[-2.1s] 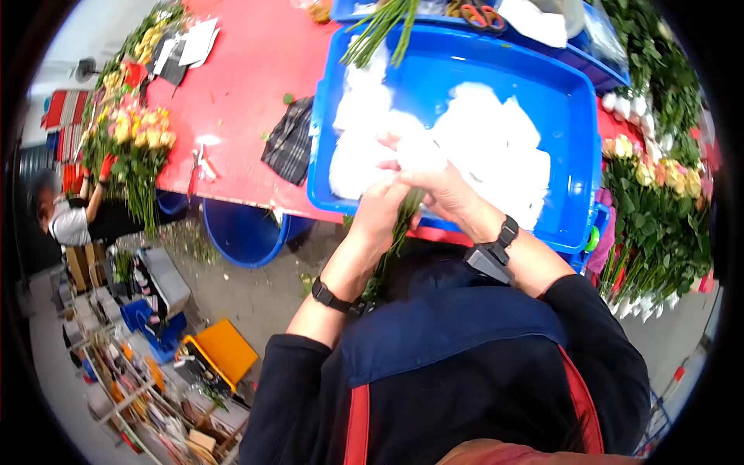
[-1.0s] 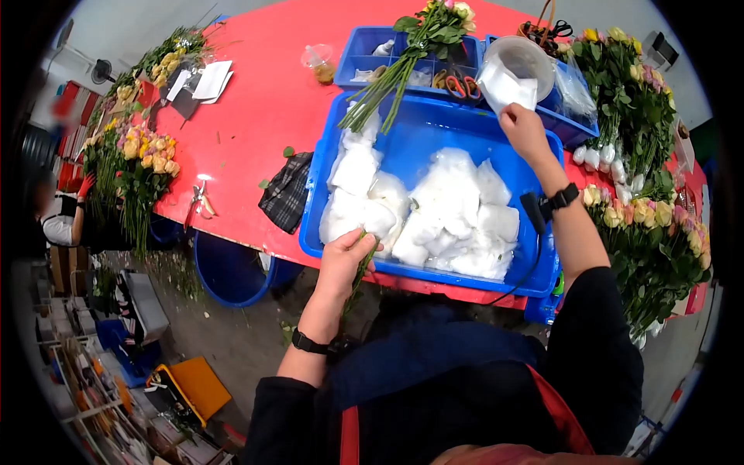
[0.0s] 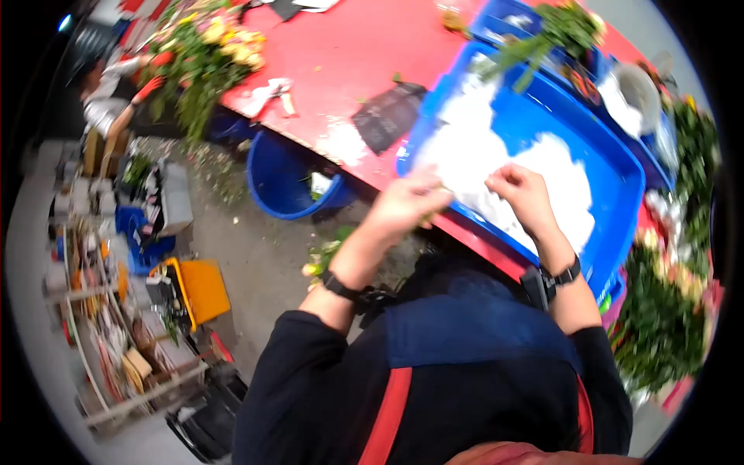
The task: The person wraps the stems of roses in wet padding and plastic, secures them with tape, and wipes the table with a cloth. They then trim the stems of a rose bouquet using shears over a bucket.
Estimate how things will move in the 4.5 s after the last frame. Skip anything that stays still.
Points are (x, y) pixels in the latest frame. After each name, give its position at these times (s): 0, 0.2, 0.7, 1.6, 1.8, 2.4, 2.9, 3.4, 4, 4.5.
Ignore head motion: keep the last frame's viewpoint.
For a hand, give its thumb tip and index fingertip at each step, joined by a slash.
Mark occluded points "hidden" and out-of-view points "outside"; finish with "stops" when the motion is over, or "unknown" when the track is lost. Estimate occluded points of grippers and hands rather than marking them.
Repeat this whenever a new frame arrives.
bunch of roses: (363, 253) (347, 250) (358, 249) (449, 272) (483, 313) (508, 338) (539, 374) (513, 346) (523, 389) (561, 375)
white wet padding: (463, 180) (468, 184) (428, 145) (540, 185) (563, 251) (573, 351) (586, 390) (580, 334) (577, 371) (602, 369)
small clear plastic bag: (479, 188) (484, 189) (425, 158) (529, 198) (552, 259) (568, 350) (581, 389) (574, 335) (573, 372) (600, 369)
strip of clear tape: hidden hidden hidden hidden hidden hidden (581, 368) (563, 370) hidden hidden
left hand: (446, 197)/(450, 188) (451, 197)/(450, 190) (421, 153)/(417, 150) (507, 237)/(507, 204) (548, 286)/(541, 263) (550, 356)/(546, 347) (566, 398)/(557, 389) (556, 345)/(551, 335) (555, 388)/(549, 378) (577, 361)/(575, 357)
right hand: (489, 182)/(491, 182) (493, 176)/(492, 176) (413, 217)/(414, 210) (518, 236)/(512, 233) (530, 290)/(528, 290) (592, 344)/(591, 340) (589, 362)/(602, 353) (554, 387)/(549, 389) (569, 363)/(567, 355) (590, 394)/(592, 377)

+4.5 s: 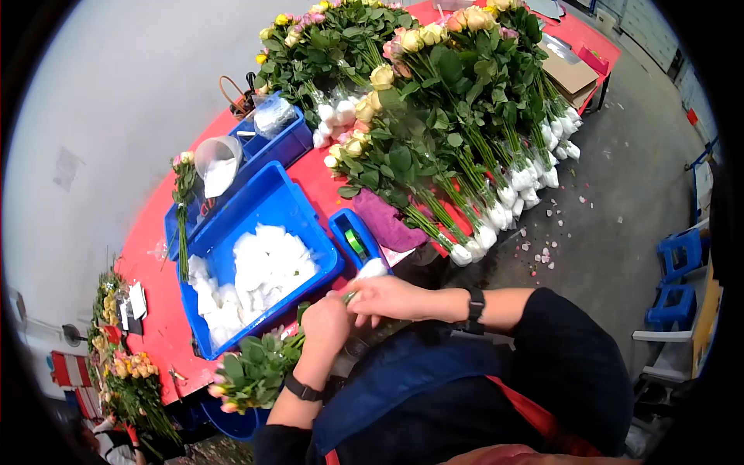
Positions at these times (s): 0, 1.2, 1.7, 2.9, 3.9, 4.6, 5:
bunch of roses: (285, 349) (486, 119) hidden hidden hidden hidden hidden
bunch of roses: (183, 200) (183, 200) (180, 209) (148, 355) (200, 378) (220, 372) (228, 374)
white wet padding: hidden hidden hidden hidden hidden (214, 289) (206, 312)
left hand: (347, 305)/(337, 308) (222, 277)/(219, 274) (184, 237)/(179, 240) (158, 350)/(161, 353) (243, 361)/(236, 354) (222, 330)/(221, 340) (223, 321)/(225, 321)
right hand: (356, 308)/(348, 298) (500, 171)/(522, 161) (381, 279)/(379, 257) (204, 362)/(205, 359) (221, 350)/(233, 343) (209, 285)/(215, 286) (208, 321)/(202, 308)

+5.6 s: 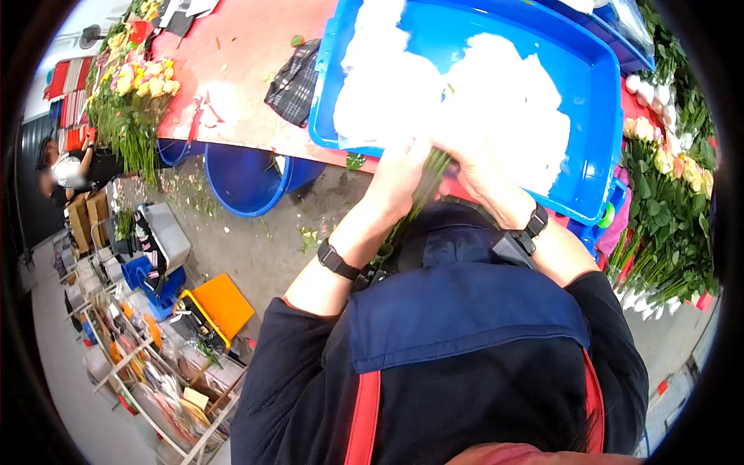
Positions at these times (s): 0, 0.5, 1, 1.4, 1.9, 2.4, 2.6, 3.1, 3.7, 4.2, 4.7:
bunch of roses: (398, 232) (312, 228) (287, 224) (314, 225) (297, 214) (278, 209) (269, 215) (306, 205) (373, 231) (476, 308) (492, 296)
white wet padding: (439, 126) (329, 106) (296, 112) (329, 127) (369, 123) (357, 100) (358, 108) (362, 70) (421, 100) (552, 219) (571, 238)
small clear plastic bag: hidden hidden (367, 128) (356, 134) (382, 132) (360, 104) (357, 114) (353, 92) (418, 127) (542, 227) (562, 244)
left hand: (426, 130)/(445, 146) (317, 121)/(338, 129) (281, 125)/(303, 128) (306, 137)/(339, 142) (375, 144)/(378, 146) (363, 128)/(355, 123) (368, 143)/(358, 131) (338, 82)/(355, 84) (416, 159)/(413, 147) (538, 256)/(523, 251) (560, 292)/(551, 280)
right hand: (436, 136)/(427, 130) (354, 120)/(365, 103) (376, 134)/(379, 135) (363, 136)/(367, 135) (385, 126)/(385, 124) (376, 98)/(378, 95) (357, 143)/(362, 144) (311, 174)/(314, 172) (433, 204)/(438, 196) (516, 284)/(515, 277) (592, 304)/(592, 299)

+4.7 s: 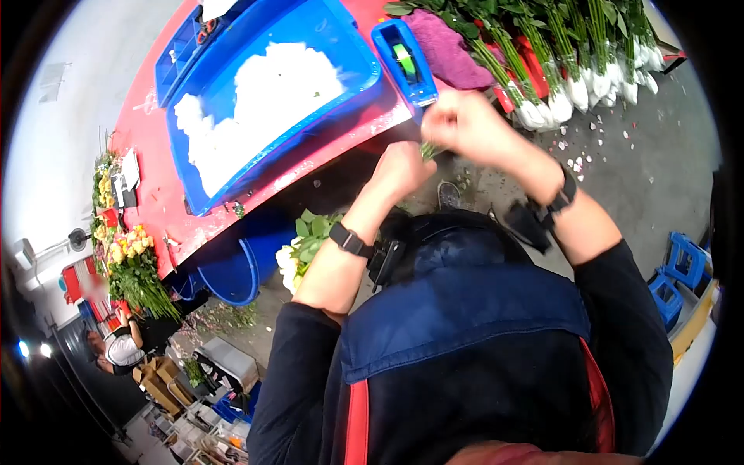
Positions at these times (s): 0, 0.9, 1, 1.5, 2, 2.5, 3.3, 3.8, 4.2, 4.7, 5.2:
bunch of roses: (339, 227) (321, 236) (315, 249) (299, 319) (303, 319) (282, 280) hidden hidden hidden hidden hidden
white wet padding: (320, 118) (398, 104) (417, 133) (406, 235) (380, 225) hidden hidden hidden hidden hidden hidden
small clear plastic bag: (317, 131) (392, 113) (411, 141) (398, 243) (376, 231) hidden hidden hidden hidden hidden hidden
strip of clear tape: (418, 116) (408, 164) hidden hidden hidden hidden hidden hidden hidden hidden hidden
left hand: (429, 164)/(415, 164) (384, 146)/(370, 154) (391, 174)/(378, 177) (388, 283)/(374, 278) (358, 259)/(350, 258) (422, 272)/(428, 227) (689, 93)/(677, 71) (632, 19)/(622, 12) unknown
right hand: (428, 134)/(431, 130) (423, 181)/(422, 188) (408, 187)/(412, 202) (395, 226)/(372, 219) (360, 265)/(364, 271) (444, 288)/(448, 275) (675, 126)/(676, 124) (681, 82)/(682, 83) (666, 53)/(667, 55) (677, 68)/(678, 69) (632, 20)/(633, 16)

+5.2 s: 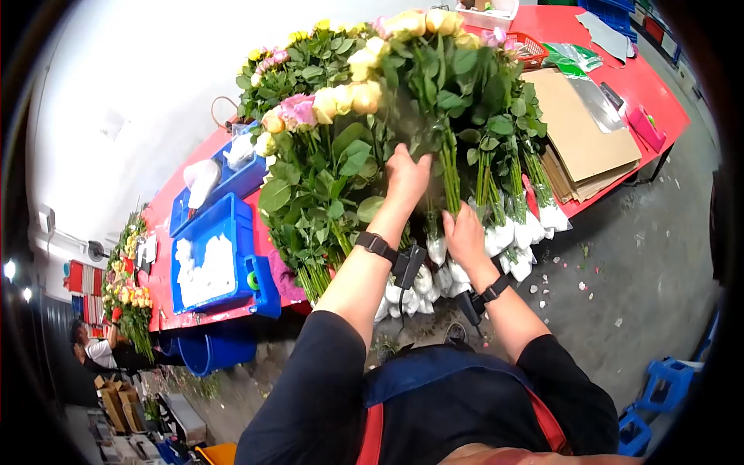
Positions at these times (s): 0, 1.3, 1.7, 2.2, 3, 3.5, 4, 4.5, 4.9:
dark plaid cloth: (175, 300) (175, 300) (175, 300) (183, 285) (200, 324) (178, 348) (180, 352) (186, 349) (199, 349)
left hand: (426, 158)/(404, 148) (231, 437)/(232, 436) (207, 418)/(208, 418) (200, 419)/(204, 421) (165, 340)/(166, 338) (165, 347)/(175, 353) (166, 347)/(167, 346) (179, 348)/(180, 349) (193, 348)/(196, 349)
right hand: (445, 214)/(459, 203) (246, 391)/(246, 383) (191, 344)/(188, 340) (172, 291)/(170, 280) (188, 324)/(188, 319) (169, 348)/(171, 342) (173, 342)/(177, 345) (178, 348)/(179, 346) (192, 348)/(195, 348)

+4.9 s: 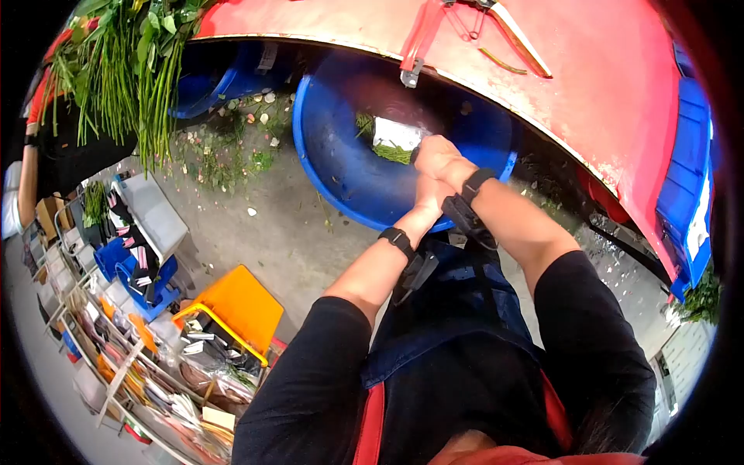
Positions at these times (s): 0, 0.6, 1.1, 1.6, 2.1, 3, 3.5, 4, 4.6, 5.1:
dark plaid cloth: (418, 157) (444, 196) (591, 277) (667, 270) (652, 223) (646, 61) outside (616, 43) outside (604, 56)
red-handled pruning shears: (465, 17) (465, 17) (465, 17) (465, 17) (465, 17) (230, 164) (292, 174) (281, 163) (251, 198) outside
left hand: (459, 174)/(452, 173) (445, 206)/(448, 208) (585, 306)/(586, 299) (600, 263)/(590, 266) (508, 40)/(482, 12) (231, 210)/(236, 212) (298, 220)/(302, 224) (289, 211)/(296, 215) (263, 238)/(273, 239) (338, 41)/(327, 66)
right hand: (424, 160)/(424, 157) (477, 202)/(473, 202) (619, 270)/(612, 263) (674, 274)/(677, 272) (659, 248)/(674, 234) (661, 46)/(660, 41) outside (626, 28)/(629, 15) outside (631, 85)/(626, 60)

